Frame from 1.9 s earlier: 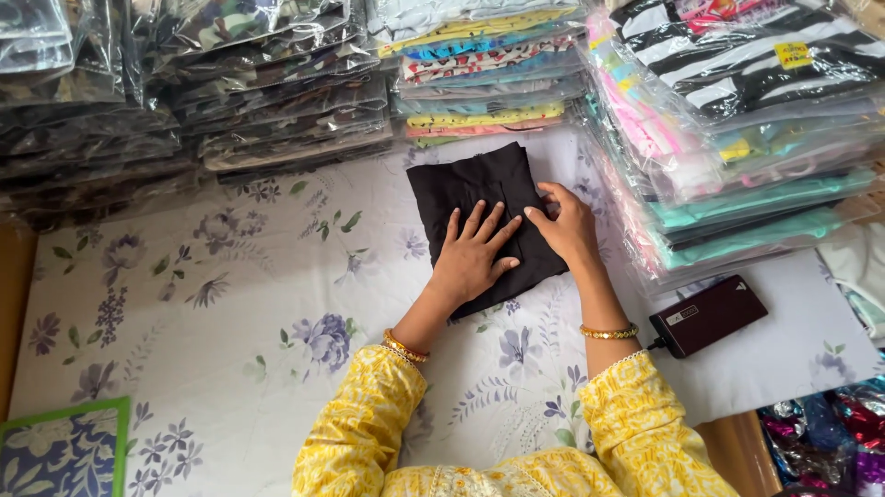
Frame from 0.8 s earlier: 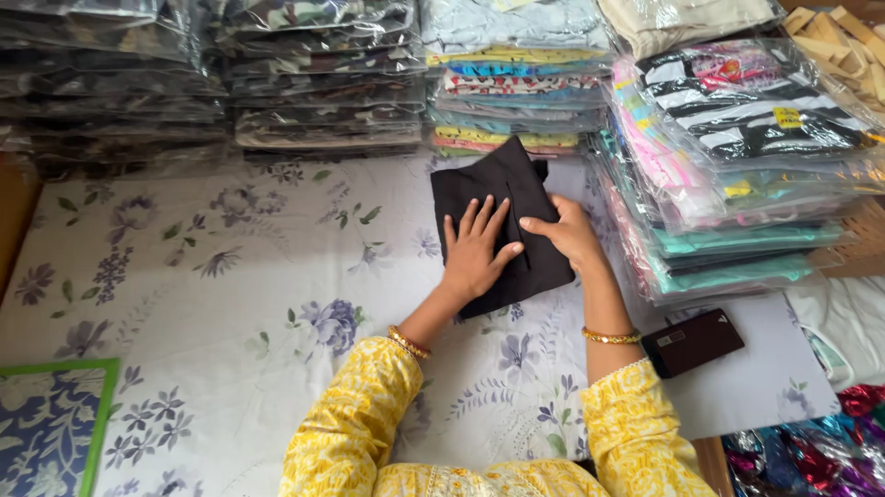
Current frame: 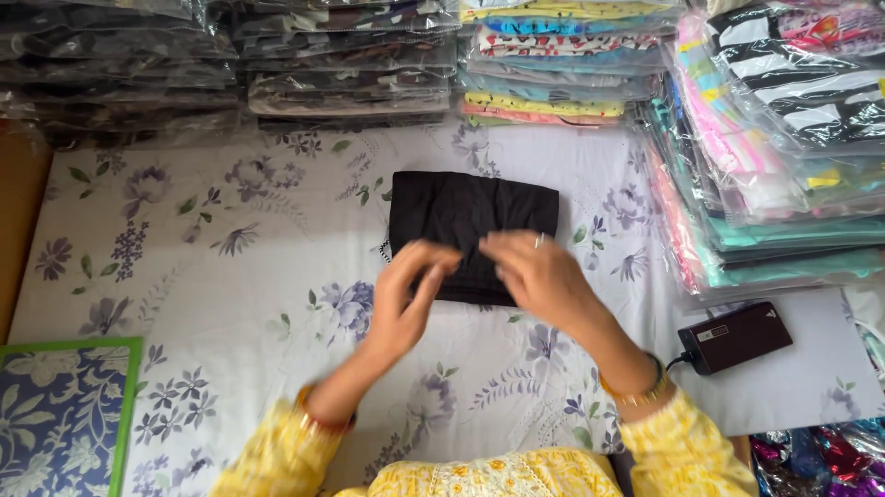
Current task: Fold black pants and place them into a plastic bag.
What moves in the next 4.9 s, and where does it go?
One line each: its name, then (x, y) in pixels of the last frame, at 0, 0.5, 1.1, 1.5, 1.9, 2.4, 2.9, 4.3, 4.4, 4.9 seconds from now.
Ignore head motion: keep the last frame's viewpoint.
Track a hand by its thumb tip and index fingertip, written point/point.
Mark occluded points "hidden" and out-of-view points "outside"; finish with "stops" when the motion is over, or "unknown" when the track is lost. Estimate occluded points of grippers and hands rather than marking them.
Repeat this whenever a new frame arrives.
left hand: (441, 265)/(446, 247) (480, 230)/(467, 185) (463, 254)/(445, 204) (460, 257)/(442, 207) (459, 274)/(441, 218) (449, 296)/(446, 227) (441, 287)/(438, 230) (426, 301)/(419, 249) (404, 316)/(396, 260) outside
right hand: (497, 273)/(479, 244) (475, 237)/(482, 192) (504, 239)/(509, 201) (512, 240)/(515, 204) (514, 245)/(519, 208) (508, 253)/(514, 212) (507, 251)/(511, 215) (469, 310)/(464, 258) (471, 310)/(465, 258) (467, 315)/(451, 278)

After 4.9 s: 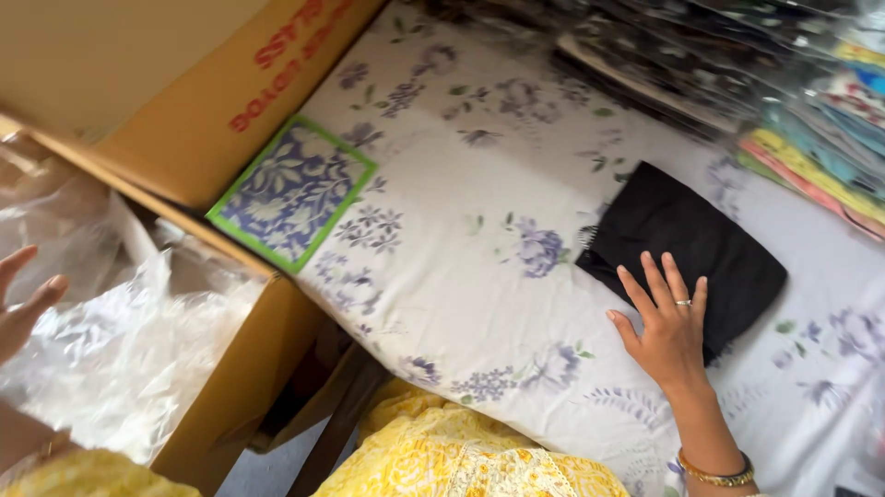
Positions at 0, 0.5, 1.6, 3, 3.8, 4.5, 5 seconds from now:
black pants: (682, 261) (682, 261) (682, 261) (682, 261) (675, 241) (565, 224) (551, 238)
clear plastic bag: hidden hidden hidden (572, 241) (512, 171) (483, 182) (483, 182)
left hand: (68, 281)/(36, 252) (118, 243)/(96, 237) (194, 248)/(164, 237) (631, 247)/(633, 247) (559, 253)/(581, 200) (526, 144)/(537, 142) (531, 222)/(551, 216)
right hand: (609, 311)/(621, 270) (610, 301)/(615, 267) (611, 301)/(618, 270) (630, 304)/(643, 273) (674, 305)/(668, 261) (562, 282)/(567, 240) (575, 228)/(600, 181)

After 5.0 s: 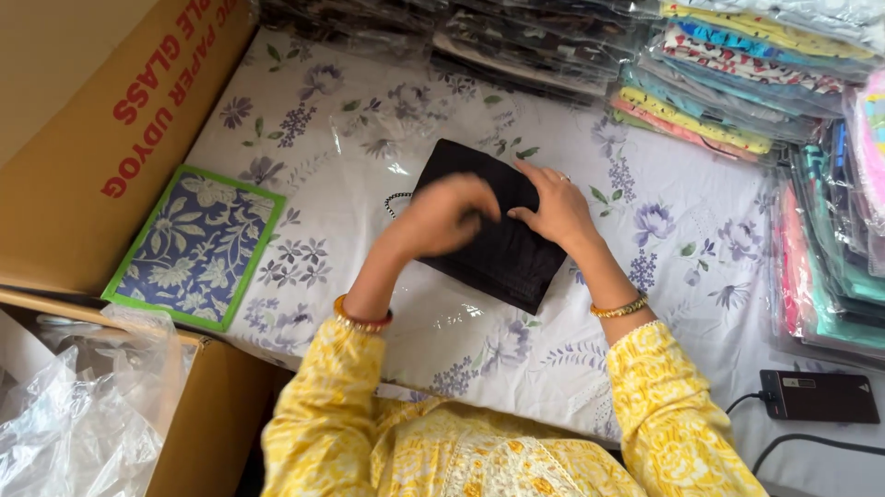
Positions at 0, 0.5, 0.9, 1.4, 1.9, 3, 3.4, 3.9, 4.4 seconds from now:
black pants: (491, 224) (496, 235) (496, 217) (575, 191) (559, 205) (530, 235) (499, 237) (492, 224) (461, 190)
clear plastic bag: (415, 179) (415, 179) (415, 179) (428, 219) (420, 197) (472, 157) (470, 183) (471, 195) (466, 192)
left hand: (470, 213)/(486, 203) (468, 272)/(498, 246) (493, 232)/(509, 206) (450, 284)/(450, 266) (478, 214)/(471, 212) (487, 227)/(481, 224) (499, 239)/(498, 227) (504, 248)/(505, 235) (527, 281)/(527, 250)
right hand: (510, 209)/(519, 160) (517, 234)/(510, 208) (498, 256)/(510, 206) (574, 223)/(578, 197) (585, 250)/(594, 203) (560, 265)/(552, 218) (501, 287)/(516, 231) (489, 315)/(482, 260) (458, 265)/(443, 224)

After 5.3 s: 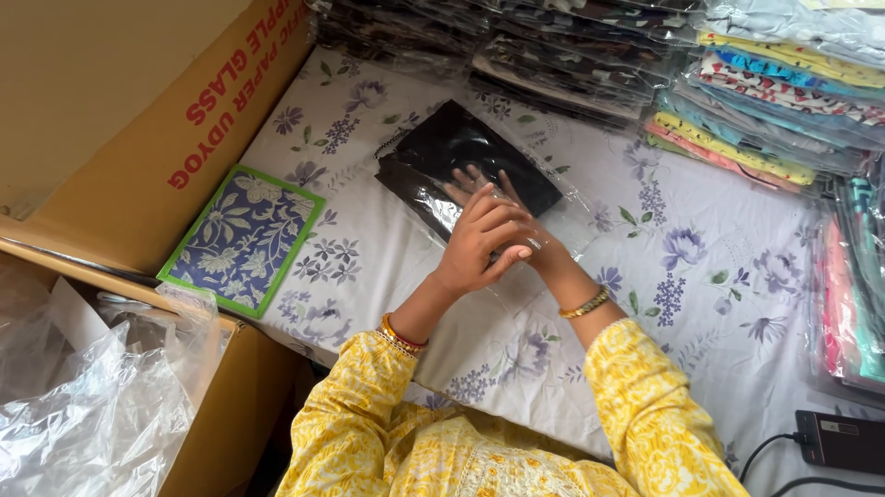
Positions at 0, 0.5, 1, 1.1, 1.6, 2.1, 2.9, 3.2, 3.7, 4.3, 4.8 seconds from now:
black pants: (467, 173) (472, 172) (469, 170) (469, 170) (471, 169) (495, 128) (528, 194) (517, 192) (509, 198) stops
clear plastic bag: (477, 186) (488, 189) (491, 196) (493, 200) (495, 192) (521, 135) (525, 213) (511, 212) (500, 197) stops
left hand: (532, 252)/(530, 232) (526, 238)/(525, 224) (510, 253)/(512, 205) (512, 248)/(512, 205) (542, 204)/(586, 162) (566, 116)/(566, 93) (462, 282)/(491, 266) (453, 287)/(467, 270) (435, 269)/(444, 257) (420, 251)/(411, 208) (470, 275)/(508, 248)
right hand: (461, 245)/(449, 195) (483, 253)/(473, 217) (607, 214)/(618, 196) (598, 218)/(617, 189) (600, 221)/(605, 194) (649, 199)/(669, 176) (635, 226)/(631, 205) (605, 269)/(592, 250) (576, 257)/(577, 263) (558, 240)/(572, 221) (564, 238)/(593, 205)

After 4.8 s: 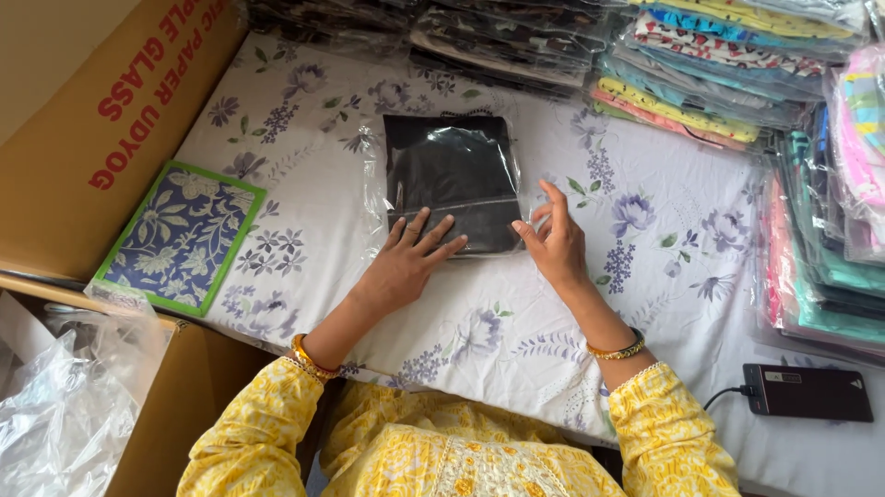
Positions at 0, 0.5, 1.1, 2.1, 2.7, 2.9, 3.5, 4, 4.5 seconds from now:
black pants: (451, 184) (451, 184) (451, 184) (451, 184) (449, 188) (447, 195) (509, 157) (507, 182) (507, 189)
clear plastic bag: (444, 184) (442, 184) (446, 187) (444, 189) (443, 187) (441, 194) (503, 144) (509, 181) (507, 185)
left hand: (428, 267)/(463, 237) (417, 267)/(442, 233) (384, 268)/(382, 240) (380, 272)/(400, 240) (423, 256)/(448, 226) (429, 258)/(459, 235) (413, 163)/(403, 128) (432, 196)/(416, 161) (429, 194)/(419, 162)
right hand: (516, 222)/(541, 186) (492, 261)/(490, 234) (500, 254)/(495, 240) (501, 250)/(496, 239) (495, 263)/(493, 234) (509, 246)/(500, 228) (580, 189)/(582, 184) (566, 194)/(563, 190) (558, 211)/(558, 189)

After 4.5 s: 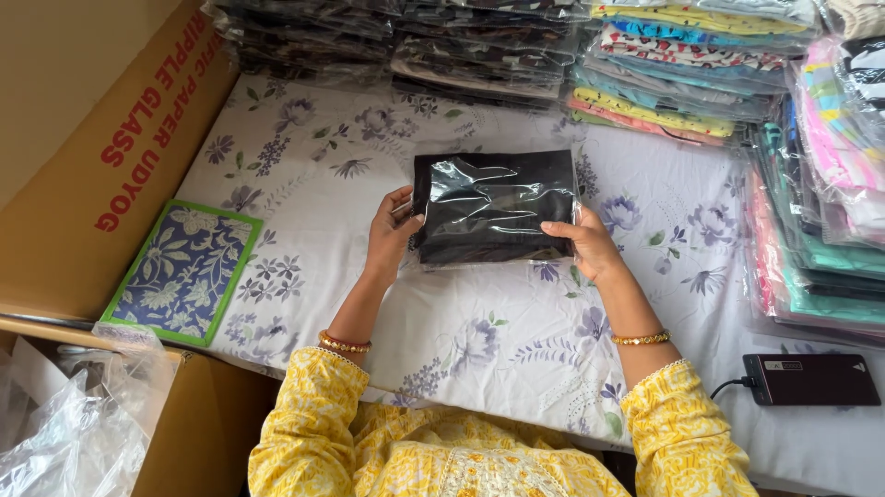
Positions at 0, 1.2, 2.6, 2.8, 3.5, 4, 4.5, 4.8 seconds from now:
black pants: (495, 207) (514, 170) (511, 181) (517, 188) (515, 153) (498, 163) (506, 168) (507, 164)
clear plastic bag: (495, 204) (515, 163) (516, 171) (523, 179) (518, 145) (501, 153) stops
left hand: (421, 216)/(409, 187) (489, 232)/(511, 220) (491, 269)/(488, 263) (486, 270)/(488, 253) (475, 221)/(475, 206) (459, 215)/(456, 196) (464, 215)/(458, 197) (461, 204)/(456, 186)
right hand: (546, 226)/(545, 205) (575, 229)/(582, 178) (625, 185)/(630, 165) (630, 185)/(628, 163) (629, 191)/(642, 169) (624, 201)/(635, 163) (602, 207)/(606, 190) (612, 193)/(602, 186)

